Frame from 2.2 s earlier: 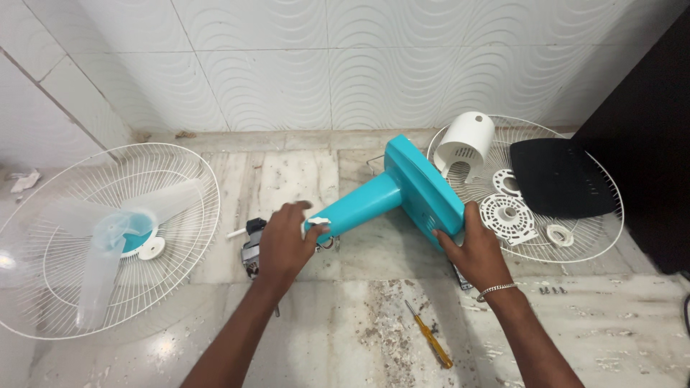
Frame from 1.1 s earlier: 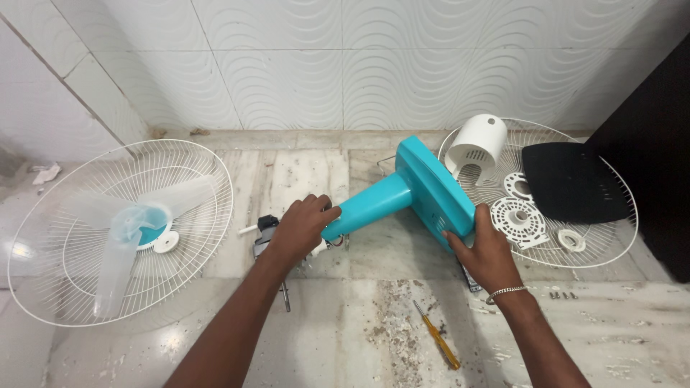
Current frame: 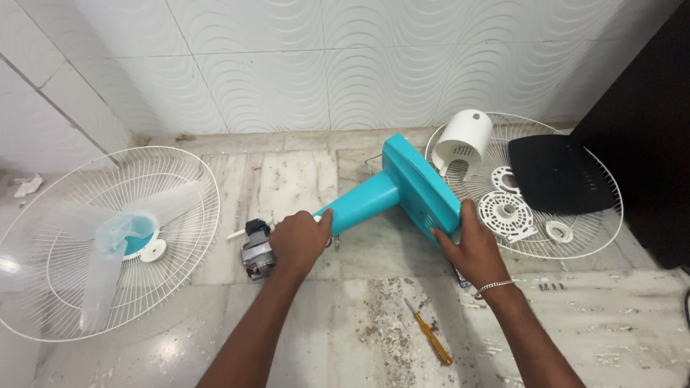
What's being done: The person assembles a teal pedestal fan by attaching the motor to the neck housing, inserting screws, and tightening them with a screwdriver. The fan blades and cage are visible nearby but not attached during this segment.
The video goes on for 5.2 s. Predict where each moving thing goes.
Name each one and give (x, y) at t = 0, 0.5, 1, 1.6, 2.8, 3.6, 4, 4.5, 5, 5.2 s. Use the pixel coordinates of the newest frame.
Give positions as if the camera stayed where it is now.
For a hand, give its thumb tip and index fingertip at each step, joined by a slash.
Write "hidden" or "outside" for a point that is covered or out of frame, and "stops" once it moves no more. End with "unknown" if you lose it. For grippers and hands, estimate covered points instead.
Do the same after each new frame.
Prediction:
left hand: (331, 213)/(310, 233) (329, 222)/(308, 220) (325, 223)/(308, 222) (326, 224)/(307, 215) (321, 230)/(324, 209) (316, 257)/(296, 218) (314, 253)/(293, 217) (307, 233)/(292, 209) (329, 221)/(311, 200) (318, 227)/(315, 213)
right hand: (434, 231)/(458, 214) (433, 230)/(458, 213) (433, 230)/(457, 214) (433, 231)/(459, 214) (433, 232)/(459, 215) (429, 230)/(459, 228) (431, 226)/(459, 222) (429, 226)/(456, 215) stops

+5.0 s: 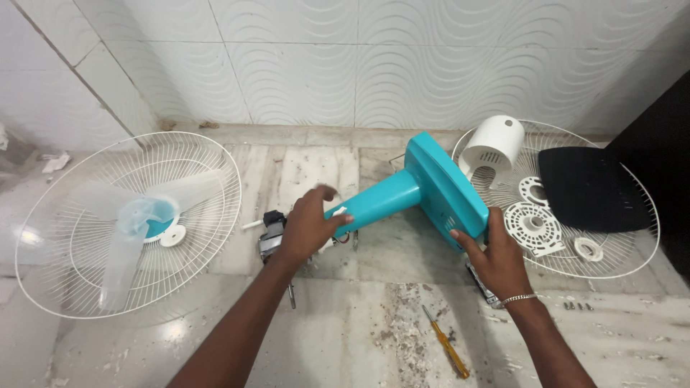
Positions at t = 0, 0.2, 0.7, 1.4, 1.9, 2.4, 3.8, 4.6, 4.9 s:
left hand: (349, 219)/(333, 196) (338, 224)/(336, 210) (332, 219)/(336, 212) (334, 225)/(341, 211) (336, 223)/(338, 212) (328, 221)/(340, 213) (304, 246)/(301, 215) (299, 271)/(263, 237) (304, 271)/(254, 237)
right hand: (455, 233)/(482, 220) (456, 235)/(482, 223) (456, 240)/(476, 220) (456, 241)/(471, 216) (456, 242)/(471, 214) (456, 242)/(469, 215) (463, 250)/(507, 194) (476, 291)/(495, 257) (450, 288)/(454, 284)

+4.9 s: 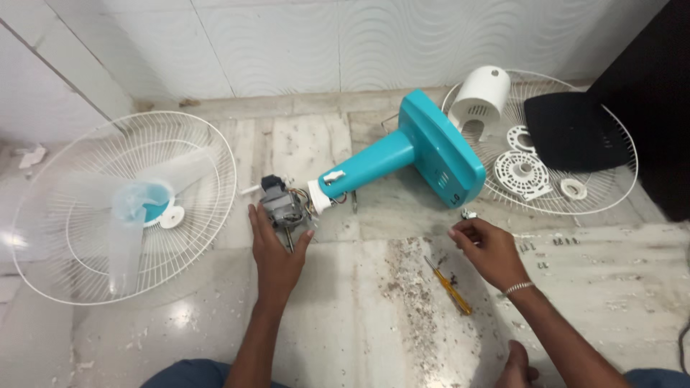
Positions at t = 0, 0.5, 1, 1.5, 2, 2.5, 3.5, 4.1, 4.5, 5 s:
teal fan stand with base: (410, 148) (410, 148) (410, 148) (417, 153) (422, 155) (426, 155) (424, 155) stops
left hand: (310, 233)/(257, 204) (295, 242)/(258, 202) (292, 244)/(259, 201) (290, 247)/(260, 203) (292, 247)/(264, 200) (298, 244)/(270, 199) (300, 248)/(268, 202) stops
right hand: (451, 234)/(454, 231) (434, 279)/(452, 266) (435, 263)/(444, 260) (487, 195)/(492, 208) (468, 202)/(484, 176) (470, 203)/(482, 174) (470, 202)/(477, 172) (470, 201)/(474, 181) (470, 199)/(478, 181) (470, 209)/(496, 174)

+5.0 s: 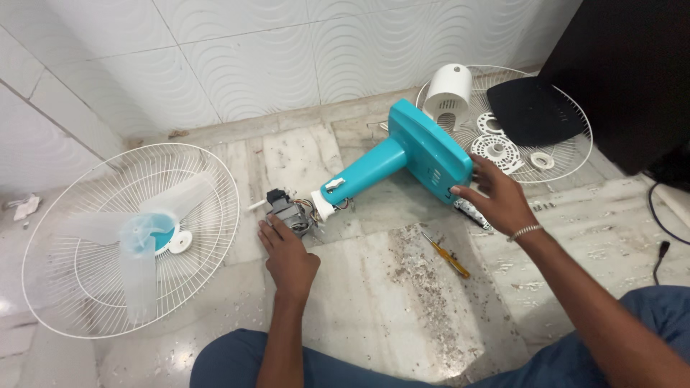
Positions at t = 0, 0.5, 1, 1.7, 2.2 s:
teal fan stand with base: (402, 152) (404, 154) (408, 145) (416, 132) (419, 139)
grey metal fan motor: (289, 216) (291, 219) (290, 218) (287, 210) (290, 171)
left hand: (307, 256)/(268, 216) (319, 245)/(268, 217) (308, 243)/(263, 227) (301, 234)/(275, 223) (296, 195)/(280, 186)
right hand: (456, 192)/(472, 158) (532, 140)/(528, 139) (452, 183)/(472, 147) (445, 175)/(454, 160) (423, 197)/(438, 181)

